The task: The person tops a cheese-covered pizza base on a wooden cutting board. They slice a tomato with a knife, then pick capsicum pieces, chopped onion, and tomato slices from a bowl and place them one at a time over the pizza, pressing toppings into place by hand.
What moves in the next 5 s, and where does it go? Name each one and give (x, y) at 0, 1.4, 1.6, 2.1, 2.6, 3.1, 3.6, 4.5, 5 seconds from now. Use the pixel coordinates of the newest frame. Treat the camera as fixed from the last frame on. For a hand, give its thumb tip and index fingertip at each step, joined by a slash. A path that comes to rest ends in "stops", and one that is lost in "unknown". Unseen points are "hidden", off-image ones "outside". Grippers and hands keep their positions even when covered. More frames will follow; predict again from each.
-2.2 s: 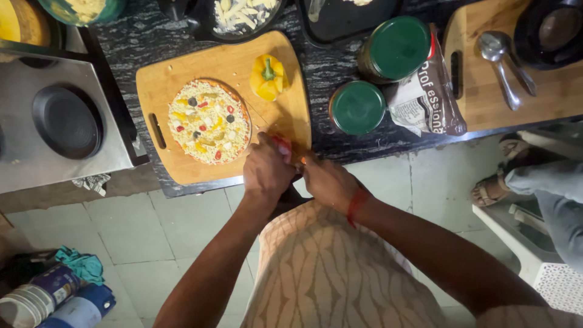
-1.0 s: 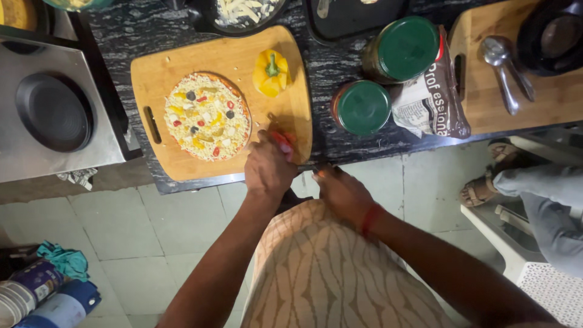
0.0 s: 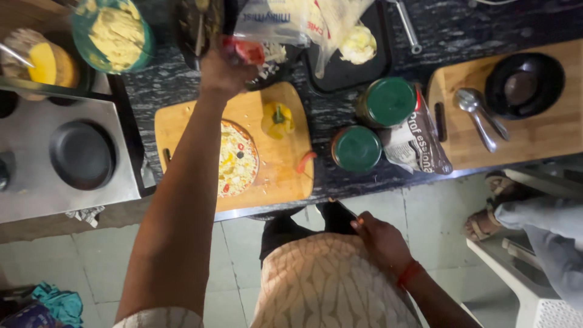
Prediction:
cut red bell pepper: (246, 51) (263, 59) stops
orange-handled knife: (348, 212) (331, 200) (326, 198) (328, 194) (331, 194) (326, 190) (333, 201) (348, 201) (349, 207)
long red pepper slice: (305, 161) (290, 170) (293, 166) (296, 164) (297, 162) stops
left hand: (259, 64)/(237, 31) (288, 169)/(287, 169) (291, 166)/(290, 163) (292, 165)/(294, 165) (292, 166)/(294, 164) (293, 165)/(294, 165) (292, 166)/(292, 165) (289, 168)/(285, 165) (287, 169)/(283, 165)
right hand: (355, 223)/(362, 226) (338, 214)/(342, 211) (334, 217)/(341, 209) (336, 210)/(344, 201) (339, 210)/(345, 197) (334, 210)/(343, 199) (343, 216)/(353, 205) (361, 227)/(371, 218) (363, 222)/(373, 220)

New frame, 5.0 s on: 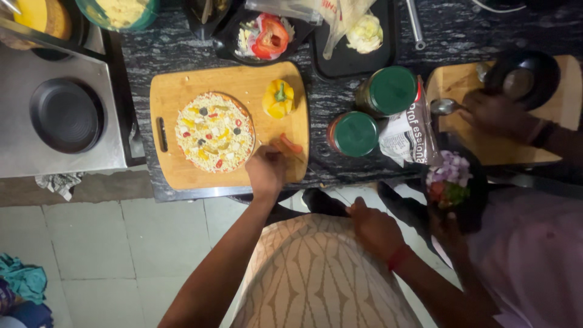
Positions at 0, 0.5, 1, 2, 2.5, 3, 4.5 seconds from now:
orange-handled knife: (337, 198) (335, 186) (321, 175) (319, 171) (320, 168) (328, 173) (327, 192)
left hand: (280, 154)/(277, 151) (290, 151)/(288, 147) (280, 145)/(287, 145) (285, 141)/(289, 141) (290, 151)/(294, 149) (290, 144)/(292, 147) (282, 154)/(286, 146)
right hand: (349, 213)/(359, 212) (343, 201)/(352, 199) (328, 191)/(336, 185) (326, 186)/(336, 182) (325, 182)/(334, 179) (339, 190)/(342, 177) (331, 202)/(337, 193)

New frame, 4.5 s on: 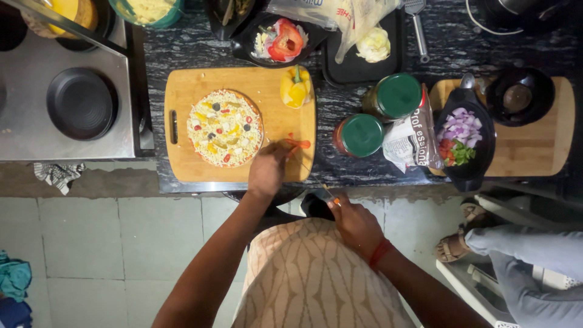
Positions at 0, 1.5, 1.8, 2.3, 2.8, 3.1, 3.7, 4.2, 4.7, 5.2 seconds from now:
orange-handled knife: (330, 193) (379, 167) (384, 168) stops
short red pepper strip: hidden (231, 167) (198, 173) (201, 145) (209, 135) (206, 134) (211, 132) (204, 132) stops
short red pepper strip: hidden hidden hidden hidden (279, 156) (274, 139) (237, 121) (277, 140) (253, 134) (254, 136)
left hand: (286, 156)/(291, 149) (236, 178)/(239, 173) (208, 176)/(207, 172) (214, 148)/(215, 142) (219, 144)/(223, 137) (221, 140)/(219, 124) (228, 133)/(225, 121) (189, 167)/(179, 155) (182, 173)/(170, 164) (260, 179)/(258, 169)
right hand: (332, 206)/(337, 198) (394, 176)/(397, 168) (314, 167)/(315, 155) (314, 159)/(315, 155) (295, 160)/(295, 155) (293, 141)/(290, 138) (253, 121)/(249, 120) (295, 142)/(295, 137) (271, 141)/(268, 138) (313, 152)/(316, 142)

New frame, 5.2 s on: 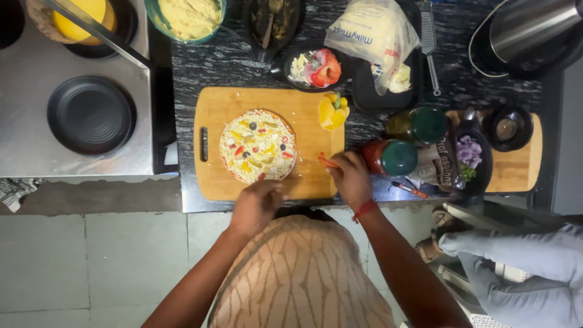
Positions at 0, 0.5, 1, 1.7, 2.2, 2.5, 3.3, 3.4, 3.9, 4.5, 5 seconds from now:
orange-handled knife: (401, 186) (401, 186) (394, 188) (360, 206) (342, 212) (341, 210) (382, 203) (379, 195) (391, 192) stops
curved red pepper strip: hidden hidden hidden hidden hidden hidden hidden hidden hidden (321, 162) (275, 174)
thin red pepper strip: (327, 162) (321, 174) (318, 174) (318, 169) (319, 169) (319, 169) (314, 171) (308, 173) (281, 188) (244, 207) (226, 203)
left hand: (281, 195)/(279, 185) (304, 184)/(308, 177) (308, 182)/(307, 179) (308, 177)/(311, 172) (311, 177)/(312, 175) (311, 177)/(313, 175) (308, 184)/(302, 178) (306, 184)/(300, 175) (313, 178)/(312, 163) (248, 208)/(241, 204) (231, 208)/(225, 203)
right hand: (329, 169)/(332, 159) (332, 175)/(332, 167) (404, 196)/(406, 192) (354, 228)/(353, 235) (345, 226)/(350, 228) (343, 228)/(348, 228) (400, 211)/(402, 200) (397, 200)/(400, 188) (365, 189)/(366, 181) (320, 178)/(321, 170) (277, 176)/(278, 174)

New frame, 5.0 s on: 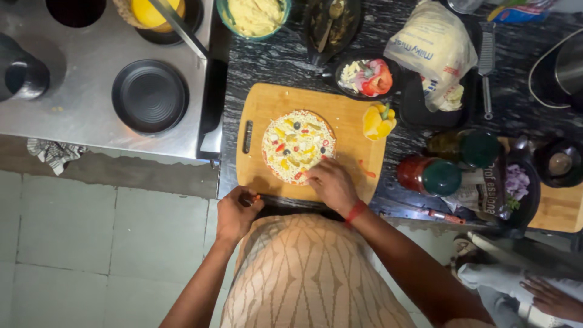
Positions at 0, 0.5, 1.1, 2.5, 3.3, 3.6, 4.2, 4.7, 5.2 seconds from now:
long red pepper slice: (367, 171) (367, 171) (367, 171) (370, 172) (327, 208) (320, 208) (307, 202) (301, 202) (300, 188)
thin red pepper strip: (257, 197) (262, 189) (293, 171) (298, 120) stops
left hand: (259, 202)/(253, 197) (265, 193)/(261, 186) (289, 173)/(295, 170) (229, 201)/(225, 200) (325, 209)/(332, 202) (321, 211)/(324, 212) (303, 204)/(307, 204) (295, 207)/(296, 202) (269, 194)/(268, 187)
right hand: (309, 178)/(310, 176) (313, 183)/(309, 175) (305, 165)/(301, 160) (374, 174)/(374, 165) (330, 213)/(328, 194) (328, 212)/(323, 196) (314, 204)/(314, 199) (311, 202)/(309, 194) (307, 192)/(305, 190)

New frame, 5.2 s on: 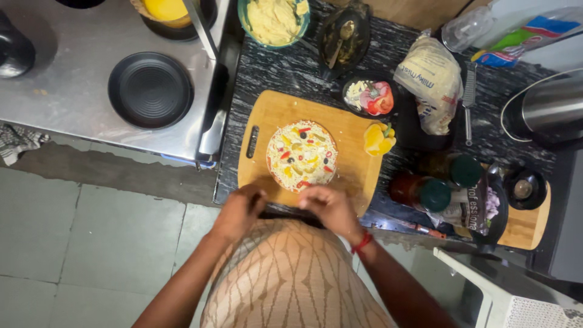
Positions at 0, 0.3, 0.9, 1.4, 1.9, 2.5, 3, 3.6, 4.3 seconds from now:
yellow bell pepper: (379, 139) (379, 139) (379, 139) (379, 139) (379, 139) (337, 135) (335, 85) stops
long red pepper slice: (302, 197) (310, 164) (300, 166) stops
left hand: (263, 201)/(262, 194) (218, 209)/(218, 208) (199, 213)/(205, 216) (268, 218)/(268, 221) (328, 212)/(312, 206) (341, 141)/(326, 114) (322, 103)/(319, 63) (262, 223)/(258, 209) (266, 226)/(260, 212)
right hand: (303, 201)/(301, 199) (310, 161)/(316, 150) (324, 169)/(337, 158) (371, 241)/(380, 234) (392, 245)/(396, 235) (404, 284)/(408, 275) (467, 241)/(471, 236) (461, 218)/(469, 207) (464, 207)/(472, 197)

